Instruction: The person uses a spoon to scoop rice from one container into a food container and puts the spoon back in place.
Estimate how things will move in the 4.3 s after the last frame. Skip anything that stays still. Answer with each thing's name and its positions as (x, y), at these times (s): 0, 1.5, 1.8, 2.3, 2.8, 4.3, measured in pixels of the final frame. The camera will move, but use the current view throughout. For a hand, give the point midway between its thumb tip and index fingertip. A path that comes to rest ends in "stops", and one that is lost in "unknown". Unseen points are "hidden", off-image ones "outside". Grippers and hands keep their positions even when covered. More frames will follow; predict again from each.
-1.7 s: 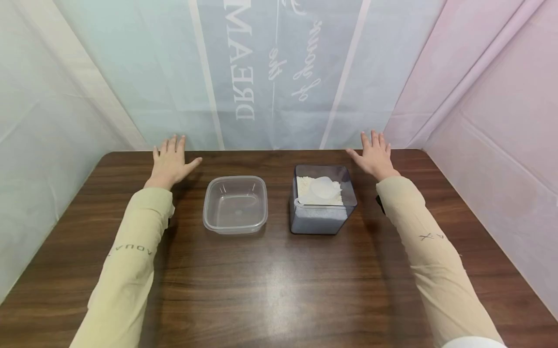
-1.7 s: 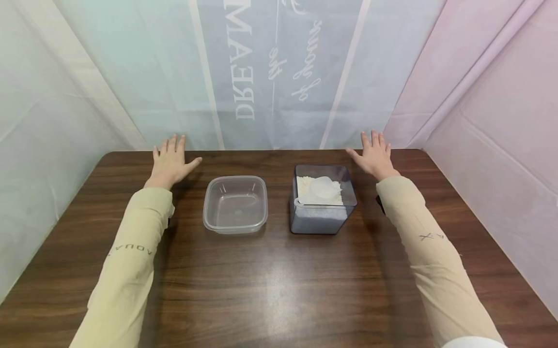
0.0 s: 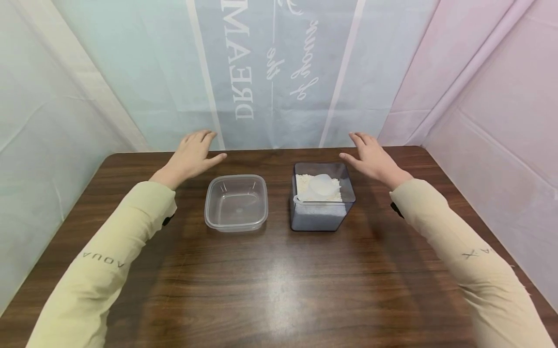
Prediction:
left hand: (222, 143) (257, 163) (264, 168) (277, 175) (287, 181) (304, 195)

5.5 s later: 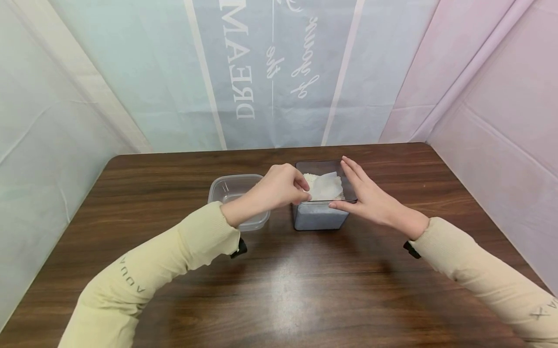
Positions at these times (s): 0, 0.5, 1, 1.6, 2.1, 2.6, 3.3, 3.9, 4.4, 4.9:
translucent plastic scoop: (323, 187) (324, 186) (325, 186) (324, 185) (322, 180) (313, 175) (305, 172) (300, 166) (301, 161) (308, 162)
left hand: (314, 196) (315, 193) (319, 193) (321, 193) (315, 185) (302, 173) (290, 162) (284, 153) (293, 144) (302, 151)

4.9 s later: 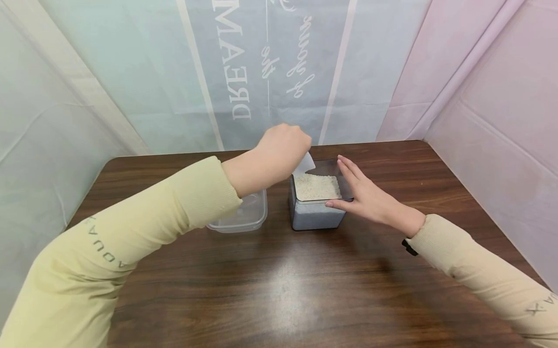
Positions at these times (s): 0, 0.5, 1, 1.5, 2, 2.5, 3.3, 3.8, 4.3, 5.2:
translucent plastic scoop: (304, 162) (307, 165) (309, 168) (307, 171) (308, 176) (309, 179) (312, 185) (315, 187) (317, 189) (320, 189)
left hand: (297, 151) (302, 152) (304, 156) (303, 153) (303, 154) (300, 165) (303, 177) unknown

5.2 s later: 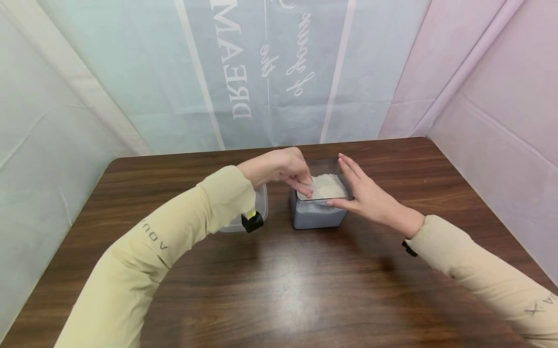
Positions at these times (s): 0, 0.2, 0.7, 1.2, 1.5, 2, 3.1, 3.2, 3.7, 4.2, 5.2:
translucent plastic scoop: (320, 188) (320, 187) (320, 186) (319, 186) (318, 185) (317, 185) (315, 183) (314, 183) (312, 181) (308, 181) (285, 176)
left hand: (315, 184) (314, 185) (313, 185) (309, 184) (308, 185) (303, 183) (294, 181) (293, 181) (289, 179) (282, 181) (256, 179)

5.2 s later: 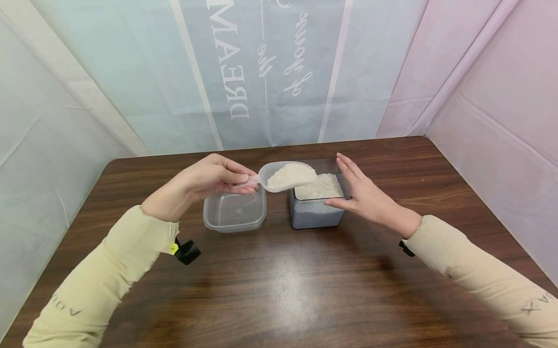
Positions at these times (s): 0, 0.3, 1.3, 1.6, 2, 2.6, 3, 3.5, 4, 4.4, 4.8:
translucent plastic scoop: (282, 177) (274, 175) (252, 180) (246, 183) (239, 185) (232, 190) (230, 192) (228, 195) stops
left hand: (254, 180) (246, 179) (225, 185) (221, 188) (215, 194) (208, 198) (205, 200) (205, 202) stops

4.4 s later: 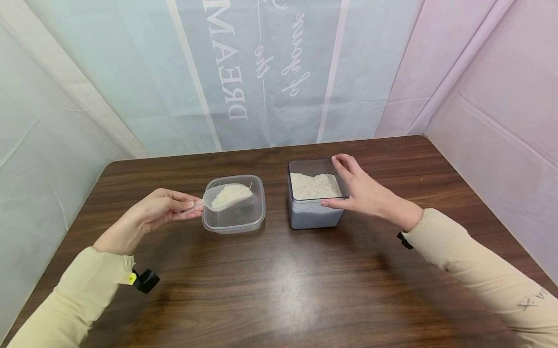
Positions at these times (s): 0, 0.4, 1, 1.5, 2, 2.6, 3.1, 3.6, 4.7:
translucent plastic scoop: (224, 198) (225, 199) (225, 201) (226, 201) (227, 200) (227, 200) (227, 199) (229, 198) (240, 186)
left hand: (200, 204) (200, 205) (202, 205) (203, 204) (203, 203) (206, 202) (206, 200) (208, 200) (217, 189)

